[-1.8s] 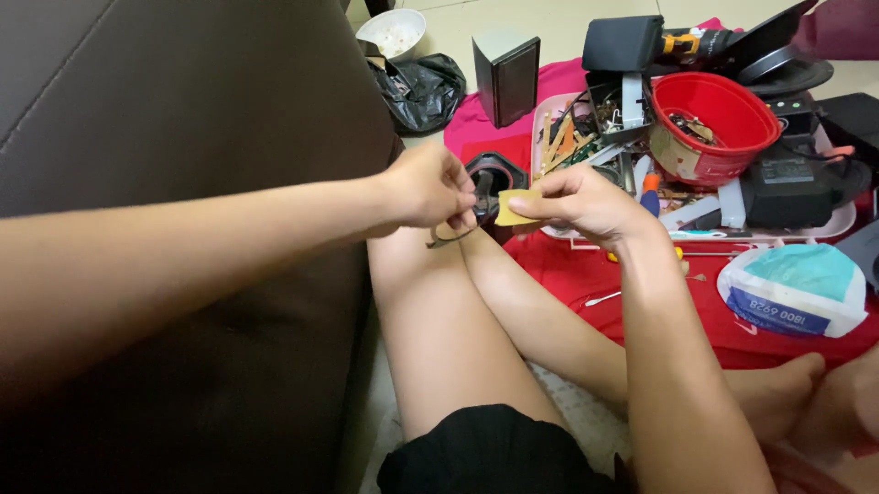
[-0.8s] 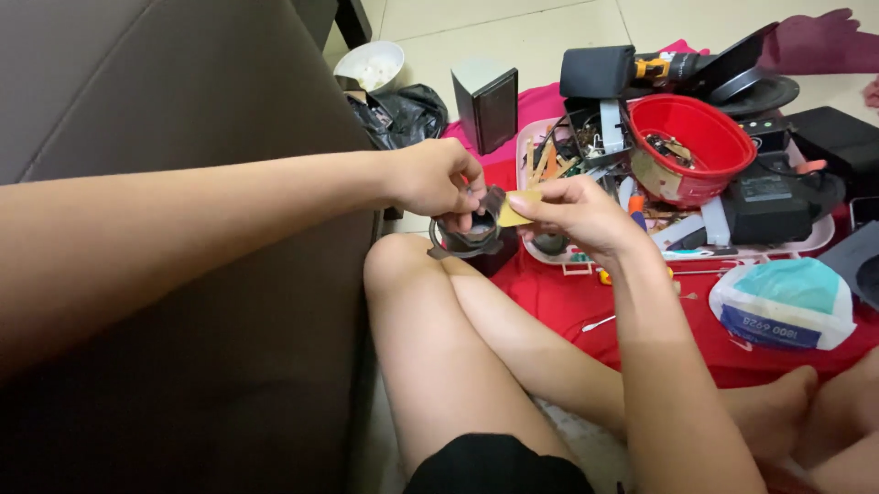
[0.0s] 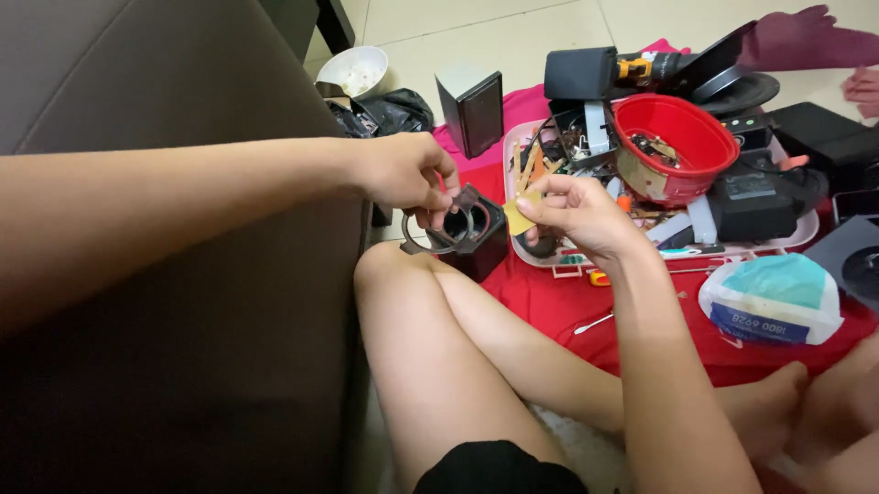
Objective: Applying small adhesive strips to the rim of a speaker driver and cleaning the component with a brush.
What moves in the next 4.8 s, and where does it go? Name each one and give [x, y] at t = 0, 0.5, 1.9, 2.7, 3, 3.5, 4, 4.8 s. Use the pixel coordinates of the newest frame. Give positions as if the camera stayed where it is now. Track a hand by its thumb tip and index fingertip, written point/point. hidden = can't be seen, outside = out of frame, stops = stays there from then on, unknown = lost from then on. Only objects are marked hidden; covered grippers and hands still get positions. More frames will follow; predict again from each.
dark ring gasket with tabs: [439, 222] [445, 233] [479, 222] [504, 245] [505, 254] [525, 266] [575, 265] [592, 307]
yellow adhesive backing paper: [521, 214] [488, 222] [512, 199] [544, 222] [547, 239] [556, 248] [602, 254] [617, 293]
left hand: [441, 202]/[443, 211] [447, 207]/[446, 214] [466, 240]/[464, 249] [474, 239]/[471, 260] [474, 245]/[465, 267] [499, 249]/[494, 269] [535, 247]/[531, 250] [579, 286]/[572, 292]
right hand: [524, 206]/[524, 202] [488, 219]/[491, 206] [505, 197]/[507, 180] [542, 228]/[545, 231] [548, 243]/[548, 240] [557, 255]/[555, 256] [602, 258]/[599, 259] [615, 294]/[606, 301]

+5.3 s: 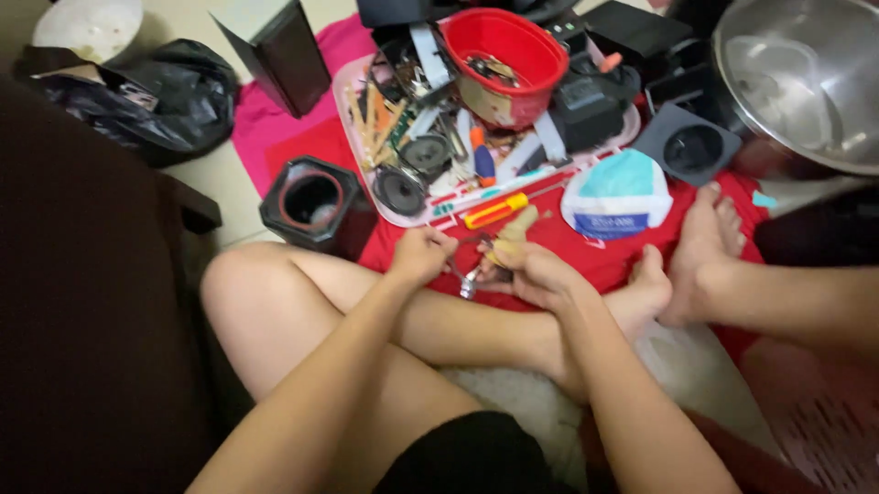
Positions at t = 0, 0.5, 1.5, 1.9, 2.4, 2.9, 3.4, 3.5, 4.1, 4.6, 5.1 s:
dark ring gasket with tabs: [474, 265] [507, 280] [489, 314] [487, 314] [484, 309] [486, 307] [487, 312] [491, 313] [489, 310] [493, 317] [501, 330]
yellow adhesive backing paper: [505, 254] [526, 245] [504, 302] [507, 303] [513, 281] [501, 303] [505, 294] [504, 297] [505, 284] [487, 306] [493, 308]
left hand: [454, 243]/[455, 253] [475, 255]/[489, 262] [460, 291]/[476, 284] [468, 297]/[475, 281] [468, 295]/[477, 276] [467, 288]/[473, 271] [436, 288]/[481, 274] [440, 286]/[485, 277] [489, 295]/[488, 276] [508, 333]/[505, 297] [527, 339]/[521, 315]
right hand: [497, 246]/[487, 255] [527, 241]/[520, 238] [496, 310]/[494, 294] [492, 311]/[503, 296] [511, 286]/[516, 280] [493, 307]/[503, 292] [494, 303]/[504, 288] [494, 303]/[503, 290] [498, 289]/[507, 281] [484, 317]/[493, 303] [488, 319]/[494, 308]

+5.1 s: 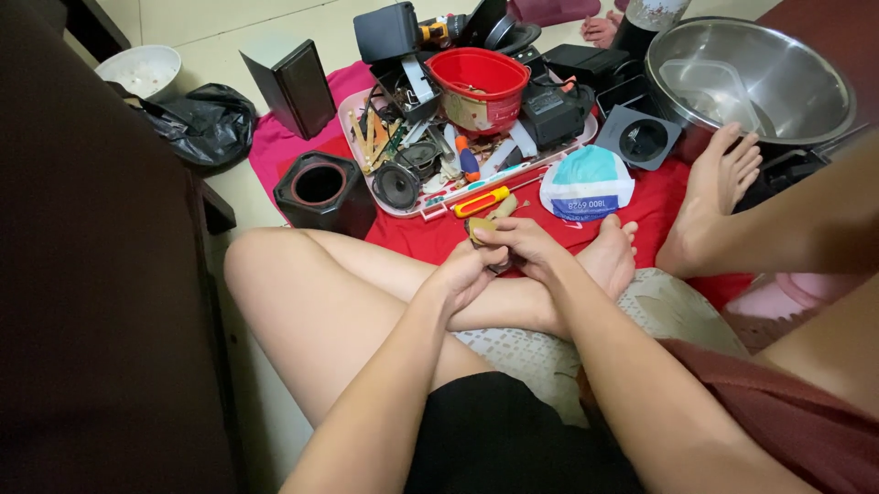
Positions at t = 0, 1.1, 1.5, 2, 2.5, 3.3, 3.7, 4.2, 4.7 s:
dark ring gasket with tabs: [488, 248] [486, 245] [485, 243] [470, 237] [462, 218] [569, 152] [588, 108] [521, 136] [492, 187]
yellow adhesive backing paper: [479, 228] [483, 224] [494, 208] hidden hidden hidden hidden hidden hidden
black speaker housing with round opening: [324, 192] [324, 192] [324, 192] [324, 192] [324, 192] [377, 166] [526, 211] [499, 215] [485, 209]
left hand: [511, 251]/[504, 237] [459, 204]/[496, 229] [464, 204]/[484, 225] [460, 210]/[473, 216] [425, 183]/[405, 189] [411, 207]/[395, 193] [516, 241]/[519, 233] [496, 254]/[502, 240] [490, 252]/[494, 230]
right hand: [476, 234]/[480, 232] [475, 220]/[484, 222] [501, 212]/[509, 208] [564, 162]/[558, 171] [476, 196]/[456, 190] [608, 103]/[568, 102] [614, 75]/[582, 69] [493, 169]/[499, 102] [478, 209]/[469, 149]

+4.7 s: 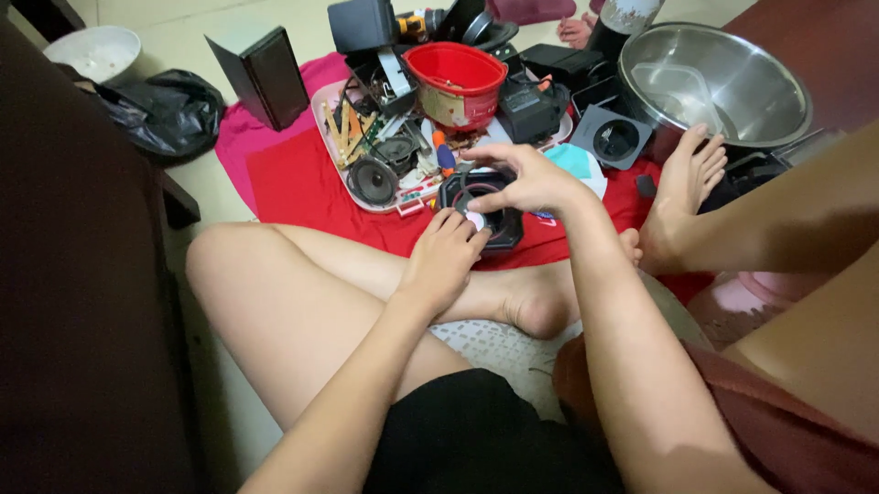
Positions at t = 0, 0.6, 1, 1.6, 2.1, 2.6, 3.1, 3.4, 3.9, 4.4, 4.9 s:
dark ring gasket with tabs: [483, 189] [483, 197] [469, 210] [445, 233] [462, 222] [481, 252] [450, 274] [448, 274] [474, 216] [483, 216] [495, 219]
black speaker housing with round opening: [482, 214] [487, 226] [482, 247] [480, 236] [480, 236] [480, 236] [480, 236] [480, 236] [480, 236] [492, 219] [497, 223]
left hand: [480, 255]/[484, 232] [485, 269]/[479, 231] [500, 271]/[439, 211] [430, 229]/[427, 225] [445, 214]/[450, 214] [456, 219]/[448, 216] [419, 213]/[409, 214] [413, 209]/[405, 213] [417, 195]/[417, 200] [511, 258]/[466, 174] [523, 262]/[485, 176]
right hand: [469, 212]/[461, 151] [482, 190]/[470, 175] [438, 235]/[423, 224] [453, 271]/[413, 220] [471, 247]/[444, 184] [498, 210]/[479, 184] [443, 239]/[440, 203] [438, 257]/[439, 241] [477, 206]/[473, 199] [494, 198]/[490, 180] [495, 201]/[497, 172]

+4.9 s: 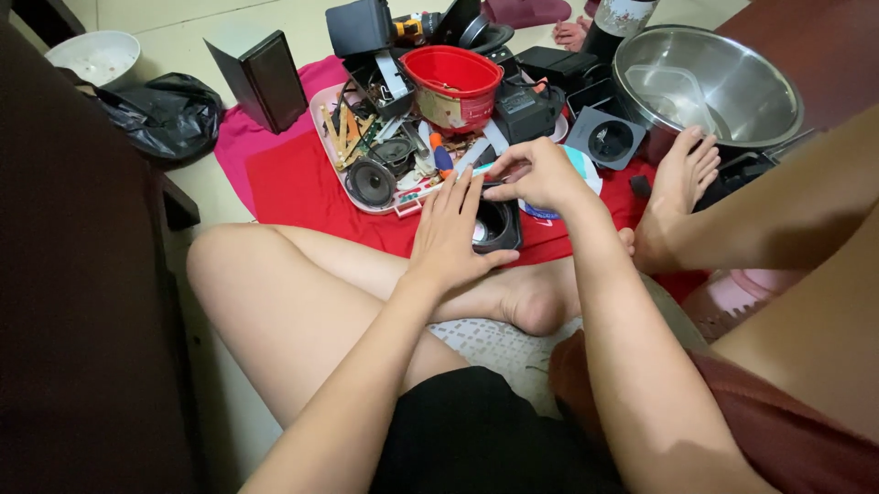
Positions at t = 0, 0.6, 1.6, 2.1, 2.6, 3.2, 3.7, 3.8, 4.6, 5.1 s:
dark ring gasket with tabs: [489, 220] [455, 217] stops
black speaker housing with round opening: [490, 224] [492, 222] [475, 230] [476, 234] [508, 234] [495, 236] [487, 241] [465, 243] [453, 231] [453, 231]
metal tool with beige wrapped handle: hidden hidden hidden hidden [466, 221] [456, 223] [450, 202] [439, 186] [454, 143] [409, 175]
brown cloth: [769, 428] [769, 428] [769, 428] [769, 428] [769, 428] [769, 428] [769, 428] [769, 428] [635, 387] [618, 373]
left hand: [517, 262]/[479, 178] [513, 246]/[468, 171] [439, 273]/[401, 250] [423, 253]/[405, 241] [417, 247]/[410, 246] [436, 246]/[426, 235] [429, 219]/[427, 227] [415, 210]/[416, 223] [426, 189]/[434, 212] [393, 217]/[404, 238]
right hand: [489, 202]/[491, 173] [495, 85]/[508, 71] [467, 49]/outside [456, 224]/[505, 170] [486, 235]/[530, 185] [464, 226]/[501, 189] [460, 224]/[489, 185] [447, 226]/[475, 183] [559, 318]/[559, 306] [545, 325]/[532, 283]

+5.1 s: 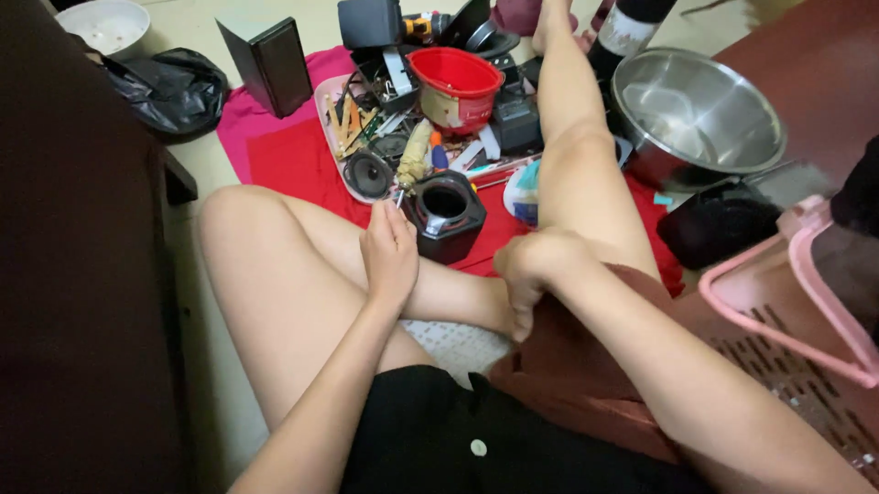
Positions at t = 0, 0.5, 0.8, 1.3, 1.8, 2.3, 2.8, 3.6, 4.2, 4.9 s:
metal tool with beige wrapped handle: [412, 162] [422, 183] [417, 179] [471, 192] [471, 214] [520, 192] [497, 186] [515, 168] [517, 159] [495, 187]
brown cloth: [591, 364] [558, 308] [548, 342] [549, 350] stops
left hand: [393, 203]/[401, 224] [400, 228]/[406, 240] [396, 216]/[408, 236] [459, 234]/[459, 247] [492, 266]/[473, 262] [465, 235]/[439, 199] [474, 246]/[456, 203] [474, 242]/[459, 212] [475, 240]/[449, 191] [480, 238]/[421, 197]
right hand: [528, 319]/[519, 280] [494, 207]/[465, 198] [526, 250]/[519, 237] [506, 260]/[500, 189] [464, 265]/[458, 203] [521, 205]/[507, 169] [487, 187]/[480, 161] [507, 172]/[511, 163] [514, 150]/[510, 154] [493, 170]/[490, 173]

